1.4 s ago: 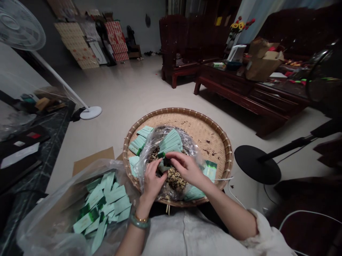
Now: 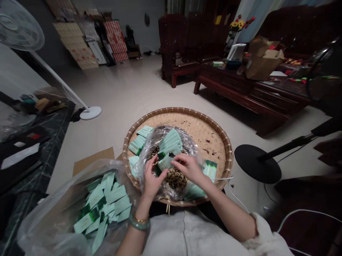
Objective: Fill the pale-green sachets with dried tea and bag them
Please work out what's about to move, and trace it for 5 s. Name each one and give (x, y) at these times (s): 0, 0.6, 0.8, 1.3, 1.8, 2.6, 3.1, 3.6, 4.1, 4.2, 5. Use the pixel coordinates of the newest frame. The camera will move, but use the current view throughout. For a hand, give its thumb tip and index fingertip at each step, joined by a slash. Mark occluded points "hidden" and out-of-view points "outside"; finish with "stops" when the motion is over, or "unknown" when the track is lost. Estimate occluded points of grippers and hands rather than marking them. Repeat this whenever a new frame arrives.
pale-green tea sachet: (166, 163) (174, 163) (176, 168) (171, 166) (173, 175) (169, 178) (167, 171) (166, 171) (172, 175) (172, 175) (171, 170)
left hand: (165, 168)/(158, 156) (166, 169)/(162, 165) (170, 172)/(167, 167) (171, 175)/(168, 164) (174, 171)/(174, 169) (170, 166)/(170, 167) (174, 170)/(174, 169) (172, 171)/(171, 168) (179, 176)/(176, 175) (179, 176)/(176, 175) (167, 167)/(171, 171)
right hand: (171, 162)/(171, 165) (177, 160)/(179, 160) (177, 155)/(181, 164) (179, 156)/(178, 160) (175, 162)/(174, 157) (172, 171)/(183, 176) (181, 163)/(180, 161) (188, 170)/(186, 159) (183, 170)/(179, 161) (182, 169)/(178, 162) (185, 163)/(180, 159)

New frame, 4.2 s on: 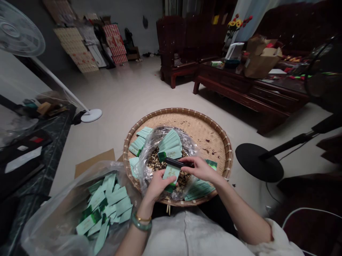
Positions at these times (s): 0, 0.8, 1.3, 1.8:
left hand: (179, 177)/(176, 175) (167, 168)/(171, 171) stops

